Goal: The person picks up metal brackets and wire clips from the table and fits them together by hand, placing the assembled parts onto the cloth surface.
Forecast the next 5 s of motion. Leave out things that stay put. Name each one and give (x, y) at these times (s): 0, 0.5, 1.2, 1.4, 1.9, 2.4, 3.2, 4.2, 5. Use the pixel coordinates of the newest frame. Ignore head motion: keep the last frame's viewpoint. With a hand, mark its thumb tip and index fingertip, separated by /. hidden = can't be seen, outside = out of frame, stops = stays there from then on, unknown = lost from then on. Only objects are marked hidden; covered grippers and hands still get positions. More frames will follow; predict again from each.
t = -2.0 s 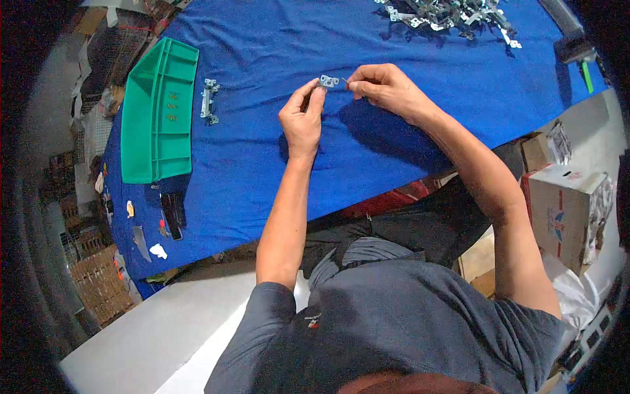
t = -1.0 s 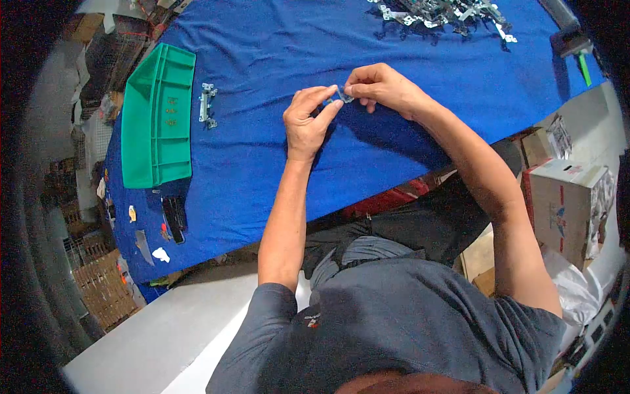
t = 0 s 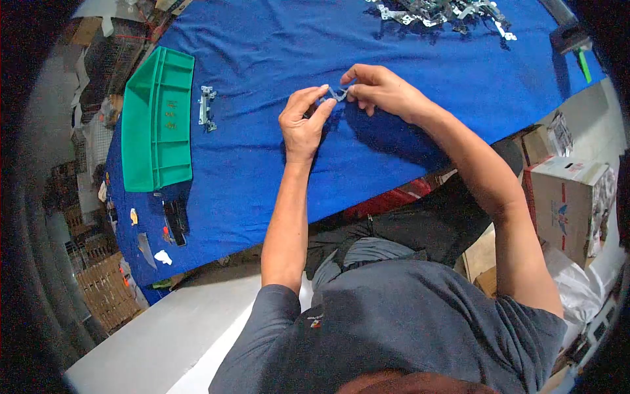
silver metal bracket: (335, 95) (342, 99) (328, 91) (333, 94) (342, 97) (323, 86) (337, 96) (331, 93) (324, 86)
small wire clip: (345, 90) (343, 90) (340, 91) (342, 90) (343, 82) (343, 74) hidden (343, 90) (342, 76)
left hand: (331, 103)/(326, 88) (336, 103)/(332, 90) (321, 96)/(317, 85) (328, 100)/(322, 86) (337, 105)/(333, 91) (314, 92)/(314, 84) (332, 102)/(328, 89) (325, 97)/(320, 86) (320, 95)/(317, 87)
right hand: (347, 90)/(348, 95) (345, 80)/(346, 86) (344, 93)/(347, 98) (347, 93)/(347, 93) (344, 85)/(346, 91) (346, 76)/(348, 81) (345, 90)/(342, 93) (345, 94)/(347, 97) (345, 82)/(347, 90)

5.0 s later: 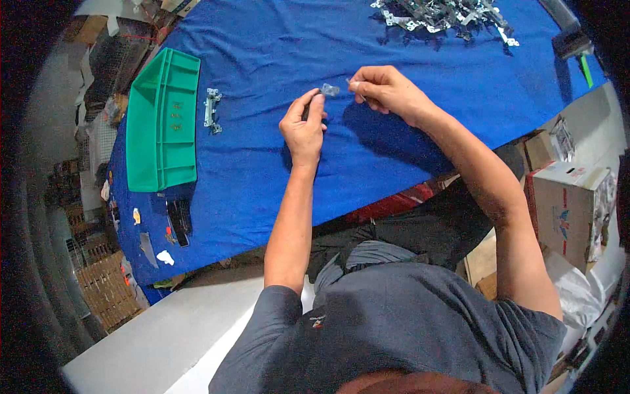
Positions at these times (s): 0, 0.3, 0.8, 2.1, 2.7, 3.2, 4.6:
silver metal bracket: (330, 91) (333, 93) (343, 100) (344, 101) (331, 90) (336, 97) (337, 99)
small wire clip: (348, 82) (344, 95) hidden hidden (344, 94) (349, 95) hidden
left hand: (325, 99)/(322, 92) (324, 99)/(321, 92) (338, 107)/(332, 95) (340, 109)/(334, 96) (321, 97)/(320, 91) (333, 104)/(327, 92) (332, 105)/(327, 93)

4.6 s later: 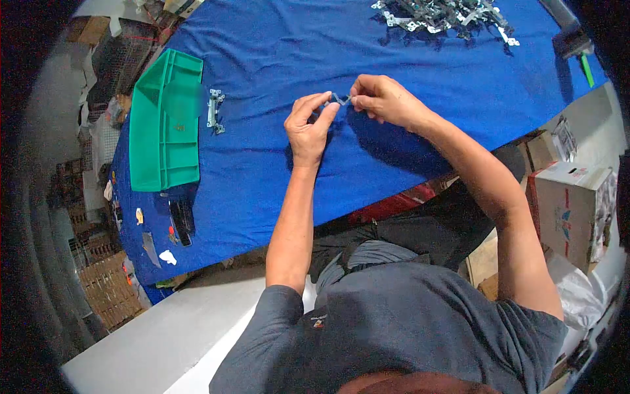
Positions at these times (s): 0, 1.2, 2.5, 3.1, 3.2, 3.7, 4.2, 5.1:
small wire clip: hidden (345, 94) (350, 77) (349, 96) stops
right hand: (352, 99)/(353, 102) (350, 92)/(352, 100) (352, 83)/(353, 89) (351, 99)/(353, 103) stops

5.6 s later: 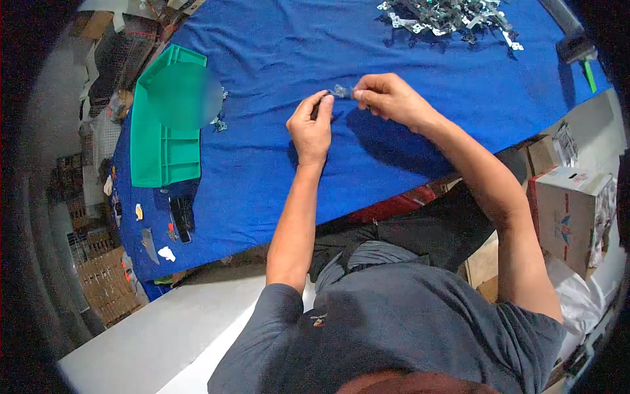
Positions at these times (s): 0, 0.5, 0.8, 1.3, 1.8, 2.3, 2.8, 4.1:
silver metal bracket: (338, 92) (341, 96) (343, 97) (348, 102) (343, 96) stops
left hand: (334, 101)/(330, 95) (336, 101)/(331, 95) (341, 105)/(334, 95) (349, 108)/(343, 99) (335, 100)/(330, 94) (336, 101)/(332, 94) (341, 106)/(335, 96) (340, 105)/(332, 94)

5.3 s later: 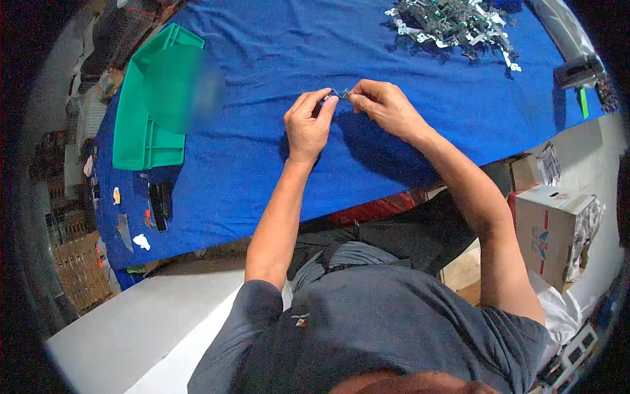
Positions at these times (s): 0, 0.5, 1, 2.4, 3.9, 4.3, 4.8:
small wire clip: (348, 96) hidden hidden hidden hidden (354, 82) (349, 94)
right hand: (351, 98)/(353, 101) (355, 102)/(352, 91) (351, 99)/(353, 99) (352, 101)/(356, 99) (352, 99)/(354, 98) (357, 86)/(356, 91) (352, 98)/(353, 102)

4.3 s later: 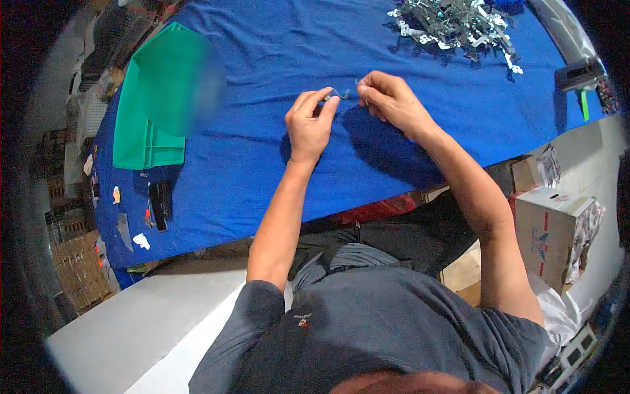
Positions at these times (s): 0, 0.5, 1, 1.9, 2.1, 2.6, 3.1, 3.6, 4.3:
silver metal bracket: (338, 95) (336, 93) (342, 97) (349, 100) (338, 102) (321, 117) (326, 110) (332, 106) (352, 106)
small wire clip: (356, 83) (351, 95) (354, 97) hidden hidden hidden (345, 94) (350, 96) hidden
left hand: (337, 101)/(332, 90) (332, 98)/(329, 90) (338, 102)/(333, 91) (345, 106)/(340, 93) (341, 107)/(333, 89) (322, 96)/(326, 90) (325, 96)/(326, 83) (329, 98)/(333, 89) (342, 108)/(343, 96)
right hand: (359, 87)/(358, 92) (354, 98)/(356, 102) (355, 100)/(358, 100) (358, 90)/(360, 84) (356, 99)/(357, 94) (354, 95)/(357, 96) (352, 98)/(355, 100) (356, 100)/(360, 99) (355, 98)/(350, 102)

